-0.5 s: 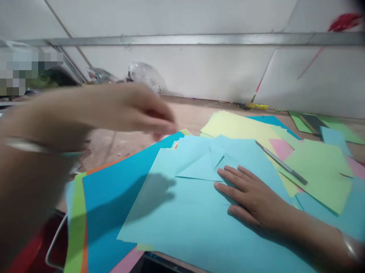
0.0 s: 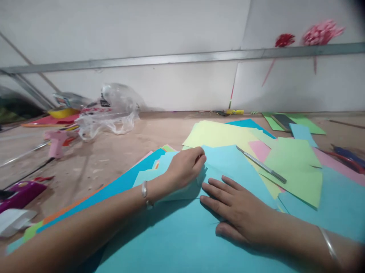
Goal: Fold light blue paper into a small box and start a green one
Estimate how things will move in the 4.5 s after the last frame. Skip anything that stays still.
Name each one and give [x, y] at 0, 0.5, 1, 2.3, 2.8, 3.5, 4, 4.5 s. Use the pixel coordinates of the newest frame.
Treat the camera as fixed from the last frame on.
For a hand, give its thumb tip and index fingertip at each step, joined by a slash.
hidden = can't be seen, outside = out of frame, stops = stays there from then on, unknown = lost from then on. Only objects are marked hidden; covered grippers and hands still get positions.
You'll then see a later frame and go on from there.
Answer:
light blue folded paper: [204, 178] [211, 178] [214, 185] [213, 187] [213, 183] [216, 184] stops
left hand: [201, 157]/[202, 161] [202, 176]/[202, 177] [205, 199]/[207, 205] [211, 209]/[209, 216] [216, 221]/[218, 208] [219, 219]/[218, 209] [220, 219]/[220, 207] [221, 226]/[221, 208]
right hand: [215, 231]/[200, 201] [228, 196]/[225, 196] [228, 184]/[230, 191] [227, 183]/[234, 187] [225, 184]/[234, 186] [226, 186]/[234, 187] [228, 200]/[236, 194] [247, 199]/[248, 192]

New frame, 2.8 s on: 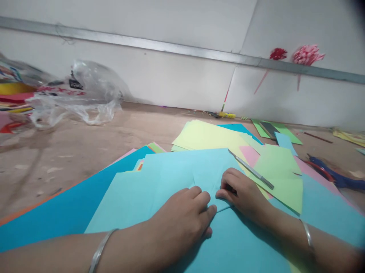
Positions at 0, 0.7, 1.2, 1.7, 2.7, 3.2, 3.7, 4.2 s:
light blue folded paper: [204, 188] [207, 189] [206, 190] [207, 191] [207, 192] [207, 192] [212, 188] [213, 186]
left hand: [206, 231]/[208, 216] [210, 228]/[208, 216] [210, 229]/[211, 215] [212, 236]/[211, 215] [216, 242]/[207, 219] [213, 240]/[204, 224] [193, 193]/[196, 202] [208, 201]/[197, 196]
right hand: [216, 189]/[226, 192] [218, 191]/[226, 192] [219, 206]/[228, 200] [237, 205]/[239, 197] [237, 204]/[238, 206] [249, 229]/[234, 216] [253, 195]/[246, 200] [246, 196]/[243, 208]

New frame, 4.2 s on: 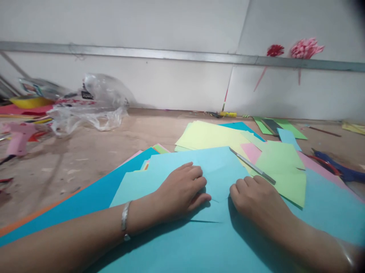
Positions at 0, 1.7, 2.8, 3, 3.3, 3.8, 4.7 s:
light blue folded paper: [214, 182] [212, 186] [205, 184] [204, 183] stops
left hand: [209, 196]/[199, 192] [200, 195]/[203, 198] [202, 203]/[201, 211] [200, 205]/[200, 213] [202, 214]/[201, 220] [202, 213]/[202, 220] [207, 213]/[202, 222]
right hand: [246, 190]/[243, 201] [228, 196]/[229, 206] [221, 190]/[220, 196] [221, 187]/[219, 192] [220, 190]/[221, 195] [220, 186]/[220, 192] [218, 186]/[222, 190]

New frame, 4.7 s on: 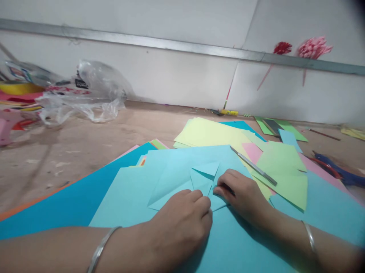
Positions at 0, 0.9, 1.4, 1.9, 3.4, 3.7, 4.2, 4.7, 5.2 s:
light blue folded paper: [202, 185] [203, 182] [204, 181] [206, 175] [214, 187] [215, 186] [215, 186] [212, 186] [210, 186]
left hand: [205, 214]/[201, 224] [204, 210]/[202, 219] [200, 216]/[204, 218] [235, 245]/[235, 200] [216, 224]/[203, 226] [216, 221]/[202, 223] [214, 212]/[203, 204] [191, 189]/[204, 192] [196, 195]/[202, 199]
right hand: [217, 186]/[222, 190] [217, 186]/[224, 191] [231, 202]/[240, 195] [241, 201]/[243, 196] [230, 225]/[224, 218] [257, 223]/[247, 220] [251, 207]/[244, 214] [240, 199]/[234, 212] [226, 185]/[224, 191]

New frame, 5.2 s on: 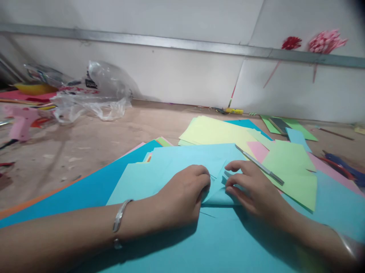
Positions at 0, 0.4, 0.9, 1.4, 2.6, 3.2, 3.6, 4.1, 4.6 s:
light blue folded paper: [216, 183] [215, 183] [213, 187] [222, 179] [216, 199] [213, 188] [213, 183] stops
left hand: [201, 192]/[207, 196] [202, 196]/[209, 196] [191, 194]/[208, 186] [218, 208]/[222, 178] [225, 176]/[213, 166] [219, 177]/[208, 177] [223, 190]/[213, 173] [220, 192]/[213, 173] [220, 192]/[212, 173]
right hand: [232, 183]/[229, 189] [227, 182]/[224, 189] [228, 219]/[229, 214] [246, 183]/[240, 187] [231, 203]/[235, 205] [227, 184]/[239, 194] [226, 183]/[240, 191] [229, 175]/[240, 194] [223, 190]/[232, 198]

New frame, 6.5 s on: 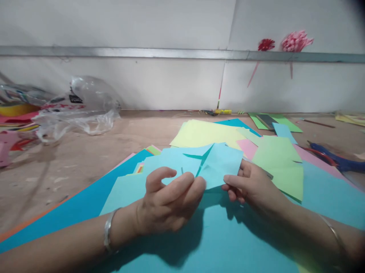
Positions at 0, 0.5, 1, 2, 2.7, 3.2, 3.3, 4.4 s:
light blue folded paper: [205, 168] [205, 167] [200, 166] [195, 178] stops
left hand: [197, 185]/[201, 191] [199, 185]/[201, 192] [191, 176]/[196, 182] [200, 225]/[202, 210] [206, 242]/[203, 210] [204, 230]/[199, 214] [203, 228]/[198, 216] [208, 230]/[211, 198]
right hand: [220, 176]/[229, 173] [224, 171]/[232, 170] [229, 166]/[230, 146] [224, 190]/[227, 195] [216, 185]/[226, 191] stops

